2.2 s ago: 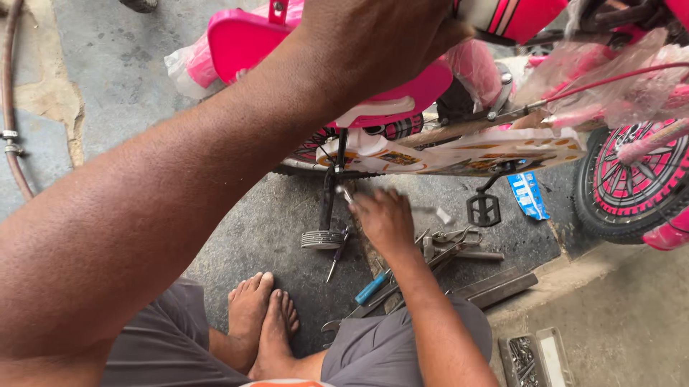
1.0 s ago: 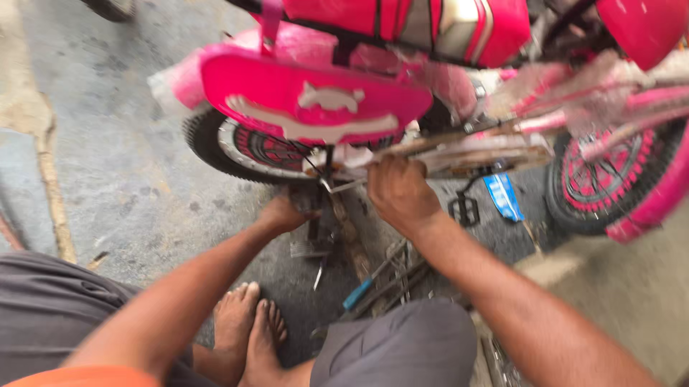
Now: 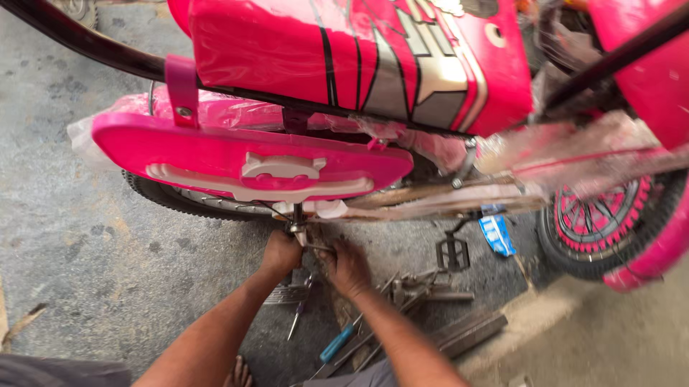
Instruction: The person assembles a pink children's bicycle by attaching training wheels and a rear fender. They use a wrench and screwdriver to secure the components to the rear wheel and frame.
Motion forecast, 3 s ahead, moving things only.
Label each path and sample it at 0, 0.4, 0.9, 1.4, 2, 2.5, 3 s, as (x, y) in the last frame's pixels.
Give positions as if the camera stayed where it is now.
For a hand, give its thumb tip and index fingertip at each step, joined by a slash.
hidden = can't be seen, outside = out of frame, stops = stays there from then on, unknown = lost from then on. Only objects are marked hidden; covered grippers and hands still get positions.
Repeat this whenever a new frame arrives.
pink children's bicycle: (468, 145) (468, 145) (468, 145) (468, 145) (480, 148) (508, 126) (513, 146)
silver offset ring wrench: (328, 249) (351, 248) (354, 244) (363, 251) (328, 280) (243, 348) (243, 348)
left hand: (308, 228)/(301, 250) (309, 231)/(309, 243) (311, 233)/(310, 246) (311, 234)/(308, 250) (206, 209)/(186, 163) (206, 294)/(226, 253) (275, 182)/(283, 155)
right hand: (309, 239)/(320, 223) (304, 254)/(308, 240) (335, 256)/(337, 241) (365, 253)/(378, 251) (310, 249)/(317, 222) (372, 275)/(381, 243) (295, 350)/(312, 211)

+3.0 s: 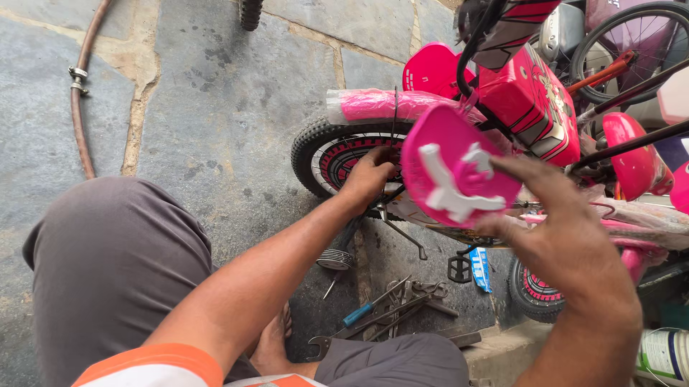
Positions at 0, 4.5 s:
pink children's bicycle: (544, 183) (542, 163)
left hand: (394, 163)/(397, 150) (384, 237)/(382, 217)
right hand: (478, 213)/(510, 155) (402, 240)/(412, 227)

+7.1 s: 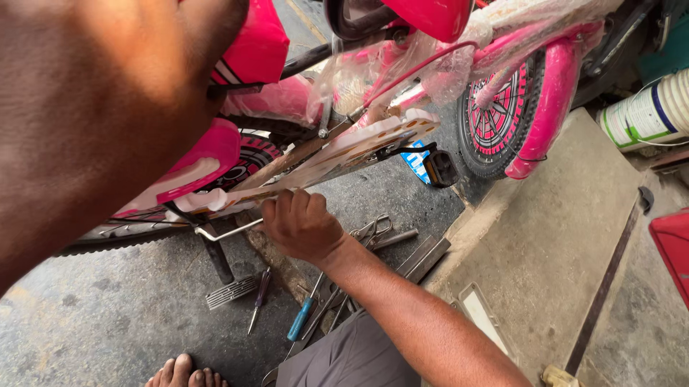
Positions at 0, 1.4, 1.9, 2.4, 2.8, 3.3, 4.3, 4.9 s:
pink children's bicycle: (328, 97) hidden hidden hidden (307, 105) (328, 90) (303, 120) (92, 220)
silver offset ring wrench: (262, 221) (261, 231) (245, 232) (243, 229) (238, 232) (259, 224) hidden hidden
right hand: (257, 218)/(287, 217) (252, 245)/(281, 222) (232, 246)/(260, 226) (244, 239)/(260, 220) (251, 221)/(266, 223) (255, 222)/(288, 220) (427, 26)/outside unknown

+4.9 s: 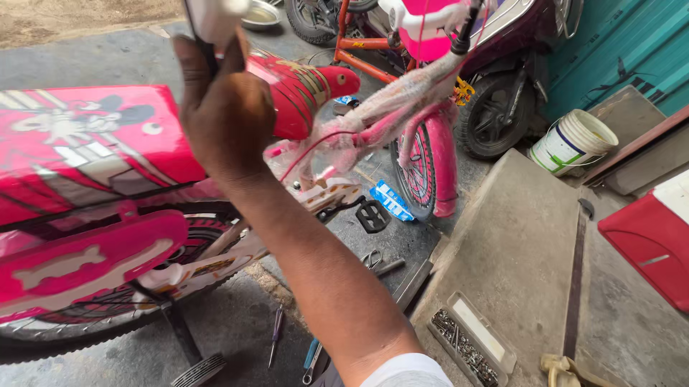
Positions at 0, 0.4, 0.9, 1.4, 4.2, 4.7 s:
pink children's bicycle: (264, 167) (263, 148) (229, 123) (177, 148) (270, 101) (270, 107)
left hand: (242, 39)/(184, 18) (196, 65)/(134, 36) (98, 244)/(61, 200) (134, 258)/(25, 230) unknown
right hand: (187, 47)/(232, 36) (190, 31)/(205, 25) outside/(256, 13) outside/(181, 10) (500, 67)/(520, 65) (492, 83)/(508, 77)

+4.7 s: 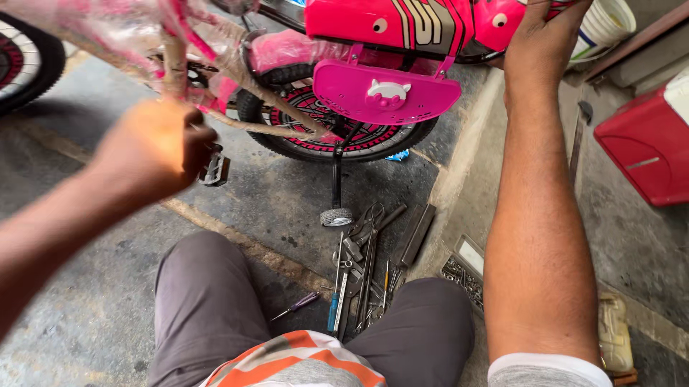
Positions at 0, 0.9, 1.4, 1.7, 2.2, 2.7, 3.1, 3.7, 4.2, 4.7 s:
pink children's bicycle: (231, 59) (235, 90) (222, 83) (226, 78) (223, 79) (225, 78) (224, 80) (221, 77) (222, 74) (235, 67)
silver offset ring wrench: hidden hidden (342, 208) (367, 176) (358, 184) (370, 206) (369, 201) (371, 183) (379, 161) (280, 204)
left hand: (211, 148)/(201, 145) (315, 133)/(302, 120) (322, 161)/(318, 128) (338, 167)/(316, 136) (338, 168)/(322, 141) (326, 167)/(328, 131) (334, 173)/(328, 130) (340, 168)/(332, 131) (342, 165)/(335, 137) (295, 129)/(302, 124)
right hand: outside (325, 298)/(334, 297) (358, 216)/(350, 210) (367, 178)/(367, 176) (360, 183)/(360, 180) (365, 214)/(359, 210) (374, 210)/(372, 201) (376, 182)/(378, 179) (389, 151)/(402, 151) (263, 203)/(268, 181)

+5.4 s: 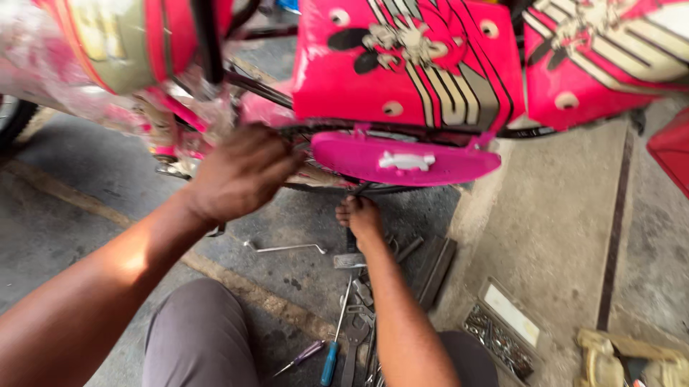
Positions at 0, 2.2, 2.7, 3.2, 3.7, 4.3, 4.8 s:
pink children's bicycle: (226, 108) hidden hidden hidden (246, 112) (265, 101) (297, 84)
right hand: (348, 193)/(341, 200) (364, 196)/(350, 200) (365, 194)/(348, 197) (368, 180)/(376, 184) (370, 183)/(378, 172) (357, 185)/(367, 186) (355, 180)/(364, 180)

